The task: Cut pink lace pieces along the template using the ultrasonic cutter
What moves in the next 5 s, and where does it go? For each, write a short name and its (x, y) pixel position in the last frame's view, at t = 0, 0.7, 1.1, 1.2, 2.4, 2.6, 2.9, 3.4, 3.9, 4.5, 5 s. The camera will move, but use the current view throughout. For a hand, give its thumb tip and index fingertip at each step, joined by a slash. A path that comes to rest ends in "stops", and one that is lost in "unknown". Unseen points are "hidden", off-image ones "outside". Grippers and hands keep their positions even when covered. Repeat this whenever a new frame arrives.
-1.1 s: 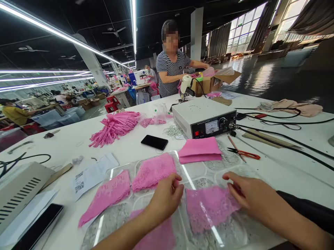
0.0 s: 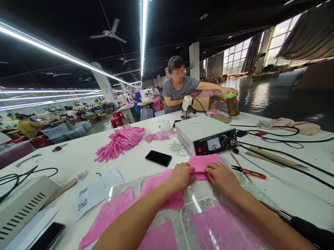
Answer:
sheer pink mesh piece: (204, 165) (206, 164) (207, 163) (205, 162) (196, 206) (193, 213) (176, 207) (150, 223) (144, 221) (152, 241) (152, 245)
sheer pink mesh piece: hidden hidden hidden hidden (203, 221) (206, 229) (191, 230) outside stops
left hand: (198, 176)/(195, 169) (202, 171)/(197, 165) (201, 169)/(199, 167) (200, 171)/(199, 172) (188, 202)/(188, 194) (186, 206)/(188, 195) (170, 204)/(168, 204) (148, 211)/(151, 213) (138, 215)/(139, 217) (144, 233)/(145, 235) (146, 234)/(146, 237)
right hand: (206, 171)/(205, 170) (206, 168)/(207, 167) (209, 163)/(210, 162) (209, 162)/(211, 161) (202, 197)/(197, 198) (195, 201)/(192, 200) (184, 206)/(176, 192) unknown

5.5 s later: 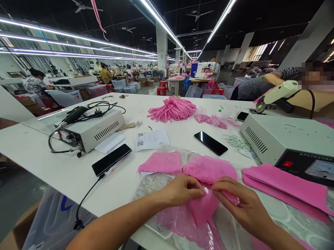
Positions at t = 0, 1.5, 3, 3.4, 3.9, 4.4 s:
sheer pink mesh piece: (204, 204) (241, 228) outside outside outside outside
sheer pink mesh piece: (188, 224) (188, 224) (188, 224) (188, 224) (188, 224) (195, 213)
left hand: (205, 194)/(206, 197) (249, 214)/(246, 219) outside outside (268, 229)/(273, 239) (201, 215)/(197, 202)
right hand: (216, 190)/(212, 193) (288, 231)/(288, 242) unknown

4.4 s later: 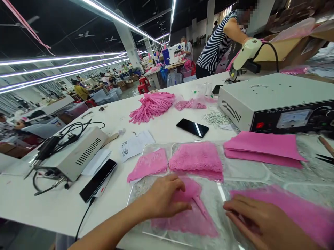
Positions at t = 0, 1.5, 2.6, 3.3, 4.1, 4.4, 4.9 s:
sheer pink mesh piece: (189, 205) (182, 201) (187, 210) (185, 211) (184, 210) (189, 206) (188, 210)
left hand: (190, 207)/(185, 195) (181, 193)/(174, 185) (174, 220)/(174, 223) (159, 207)/(171, 202) (165, 196)/(167, 199) (168, 189)/(163, 198) (165, 213)/(161, 216)
right hand: (219, 211)/(220, 220) (188, 179)/(183, 184) (208, 204)/(193, 204) (216, 205)/(199, 205) (211, 200)/(202, 204) (208, 190)/(219, 203) (207, 197)/(219, 211)

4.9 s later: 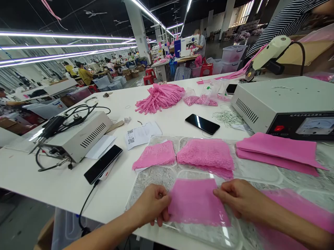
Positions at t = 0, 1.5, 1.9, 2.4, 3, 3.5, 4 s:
sheer pink mesh piece: (295, 219) outside outside outside outside outside outside
sheer pink mesh piece: (195, 201) (227, 176) stops
left hand: (171, 202)/(167, 205) (304, 233)/outside (311, 243)/(333, 230) (319, 246)/(330, 240) outside outside outside
right hand: (214, 192)/(226, 206) outside outside outside outside outside outside

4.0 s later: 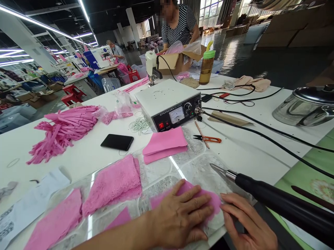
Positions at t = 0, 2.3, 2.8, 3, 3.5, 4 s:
sheer pink mesh piece: (188, 202) (191, 215) (191, 217) (190, 217) (185, 211) (201, 205)
left hand: (211, 244)/(214, 208) (169, 248)/(169, 247) outside outside (171, 237)/(174, 240) (208, 218)/(221, 208)

